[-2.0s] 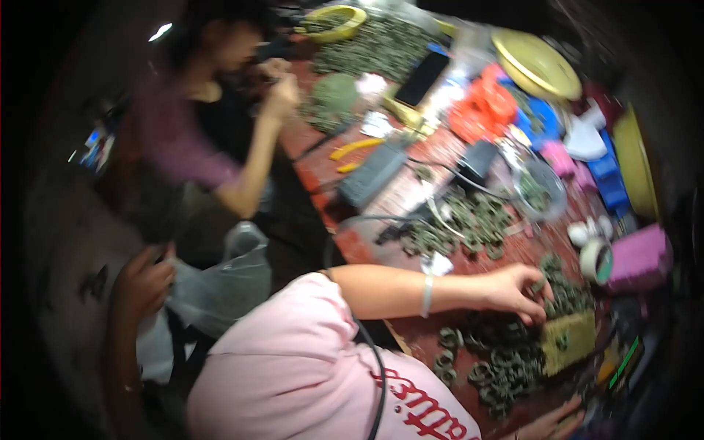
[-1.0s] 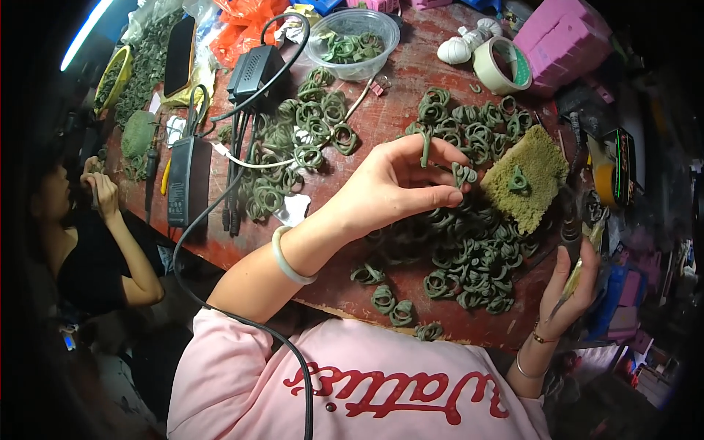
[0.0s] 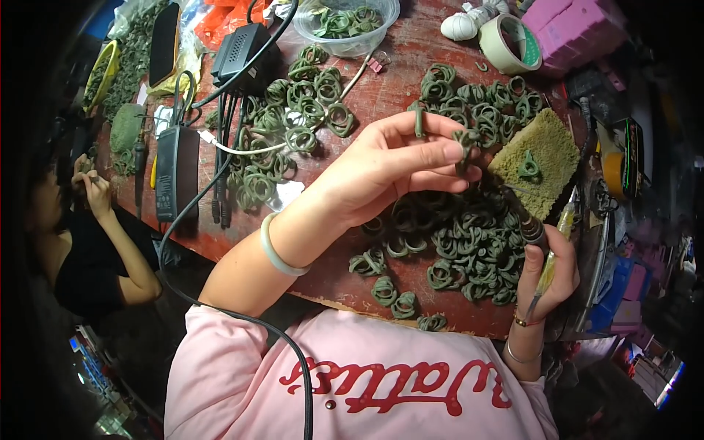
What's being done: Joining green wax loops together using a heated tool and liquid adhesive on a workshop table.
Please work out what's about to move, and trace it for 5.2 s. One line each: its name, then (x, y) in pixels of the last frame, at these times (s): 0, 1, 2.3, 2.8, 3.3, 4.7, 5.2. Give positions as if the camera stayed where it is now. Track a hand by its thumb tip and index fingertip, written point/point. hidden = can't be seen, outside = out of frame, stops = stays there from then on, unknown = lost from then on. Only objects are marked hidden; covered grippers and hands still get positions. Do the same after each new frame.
green wax loop cluster: (465, 147) (474, 171) (479, 180) stops
single green wax loop: (419, 120) (434, 138) (441, 143) stops
black soldering iron: (526, 220) (557, 199) (525, 221) stops
yellow-handled craft knife: (553, 249) (571, 264) (553, 265) stops
left hand: (451, 150)/(464, 135) (463, 186)/(473, 153) (469, 199)/(473, 166) stops
right hand: (525, 236)/(543, 223) (558, 222)/(575, 224) (524, 238)/(547, 230) stops

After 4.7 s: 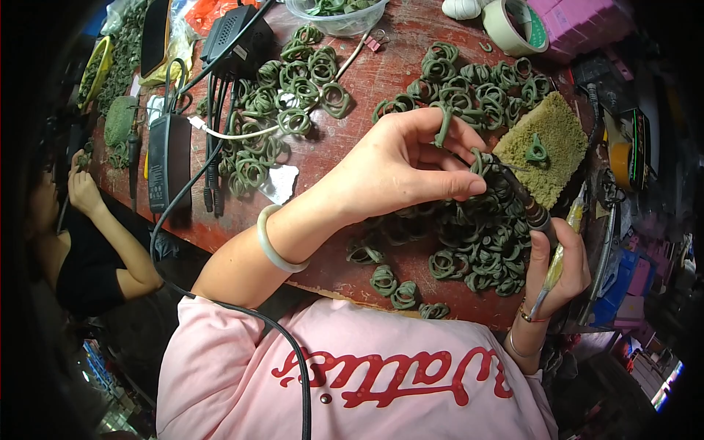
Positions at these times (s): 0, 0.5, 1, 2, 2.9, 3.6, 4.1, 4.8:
black soldering iron: (531, 208) (533, 209) (531, 208) (547, 210) (531, 207) (550, 210) (548, 210) (566, 197)
yellow-handled craft knife: (559, 254) (561, 255) (560, 254) (569, 252) (559, 253) (571, 254) (570, 253) (579, 250)
left hand: (473, 186)/(478, 152) (474, 186)/(478, 152) (473, 190)/(480, 152) (469, 185)/(481, 144) (465, 184)/(475, 147) (467, 182)/(483, 137) stops
right hand: (529, 225)/(553, 219) (531, 227)/(555, 220) (529, 226)/(552, 220) (542, 232)/(562, 224) (529, 226)/(554, 219) (545, 231)/(565, 222) (543, 231)/(563, 223) unknown

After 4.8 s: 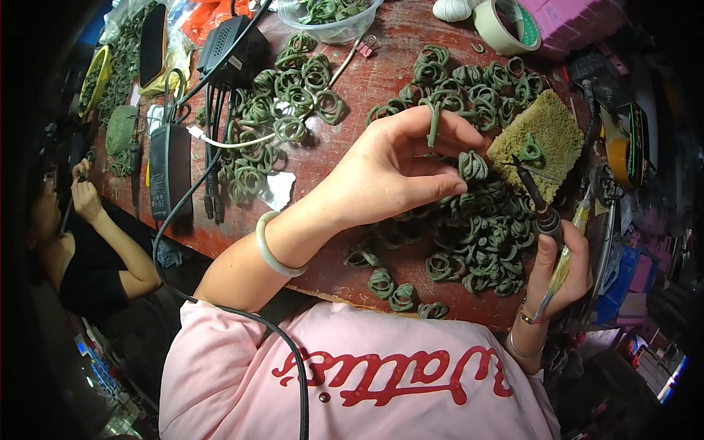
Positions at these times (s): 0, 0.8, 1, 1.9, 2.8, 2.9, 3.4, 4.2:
green wax loop cluster: (472, 166) (464, 145) (464, 144) (474, 163) (465, 166) (476, 171) (476, 164) (462, 155)
single green wax loop: (432, 124) (425, 113) (424, 114) (433, 129) (416, 112) (423, 114) (428, 140) (428, 132)
black soldering iron: (563, 195) (579, 182) (575, 181) (544, 208) (587, 210) (578, 213) (579, 195) (532, 213)
yellow-handled craft knife: (577, 248) (586, 244) (583, 244) (566, 252) (592, 267) (588, 272) (585, 254) (558, 257)
left hand: (458, 185)/(473, 142) (452, 145)/(473, 124) (439, 121)/(469, 124) (453, 145)/(479, 142) (454, 188)/(460, 140) (459, 191)/(462, 146) (462, 189)/(465, 172) (457, 175)/(463, 149)

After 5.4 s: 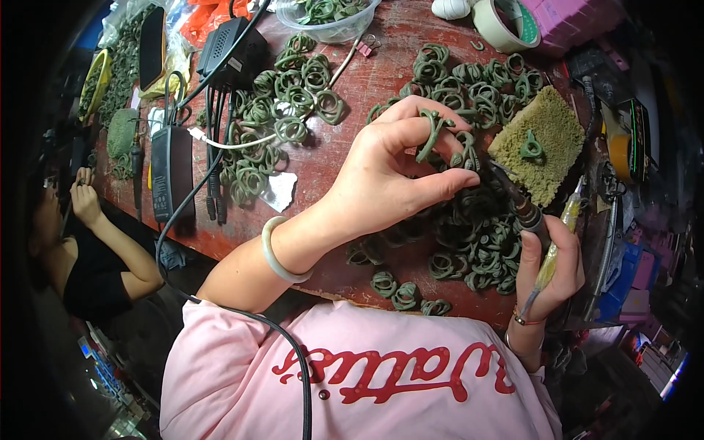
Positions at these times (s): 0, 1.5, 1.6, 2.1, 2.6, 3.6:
black soldering iron: (525, 208) (574, 182) (584, 202) (528, 212) (525, 209) (537, 214)
yellow-handled craft knife: (553, 250) (582, 243) (592, 253) (558, 250) (555, 250) (562, 254)
left hand: (455, 173)/(441, 166) (461, 181)/(462, 159) (462, 180)/(464, 158) (457, 179)/(452, 167) (457, 179)/(449, 168) (461, 184)/(466, 153)
right hand: (520, 226)/(546, 216) (579, 208)/(593, 211) (582, 215)/(595, 217) (521, 231)/(548, 221) (519, 228)/(545, 219) (531, 230)/(555, 221)

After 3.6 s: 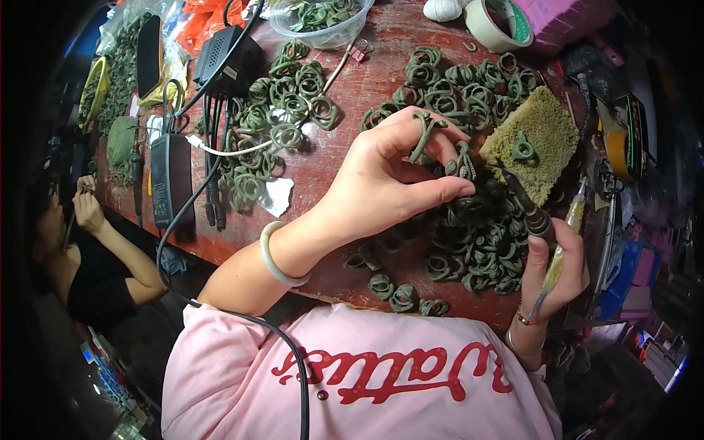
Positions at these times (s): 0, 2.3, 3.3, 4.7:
black soldering iron: (532, 213) (544, 205) (524, 211) (527, 212)
left hand: (454, 186)/(459, 155) (451, 144)/(472, 136) (450, 156)/(473, 164) (449, 158)/(465, 148)

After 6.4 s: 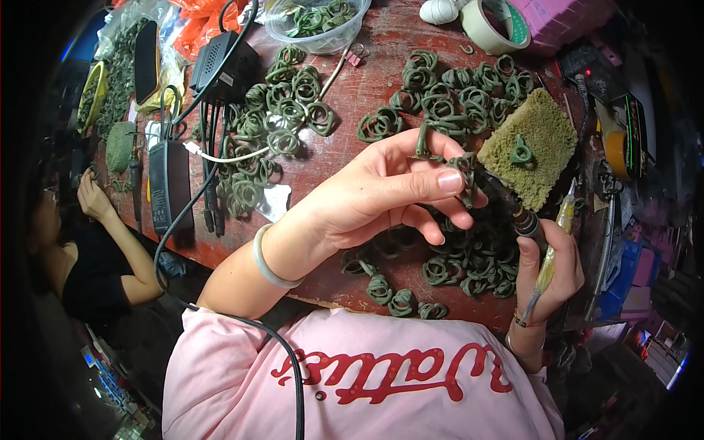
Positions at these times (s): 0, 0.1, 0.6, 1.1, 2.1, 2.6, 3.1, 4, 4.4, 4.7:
green wax loop cluster: (465, 176) (465, 176) (465, 177) (463, 174) (463, 175) (465, 177) (465, 177) (455, 160) stops
single green wax loop: (422, 140) (422, 140) (423, 141) (422, 138) (422, 139) (423, 140) (423, 140) (409, 125) (413, 130) (421, 144)
black soldering iron: hidden (520, 214) (538, 213) (568, 188) (531, 217) (521, 216) (520, 215) (564, 184) (584, 196) (561, 195)
yellow-handled craft knife: hidden (551, 253) (562, 254) (579, 248) (559, 257) (552, 253) (551, 252) (580, 241) (586, 248) (572, 248)
left hand: (449, 171)/(463, 158) (450, 171)/(464, 159) (452, 176)/(464, 158) (451, 173)/(459, 160) (452, 174)/(462, 157) (458, 186)/(461, 160) (460, 187)/(462, 162) (452, 189)/(456, 142) (451, 189)/(448, 151) (454, 191)/(456, 164)

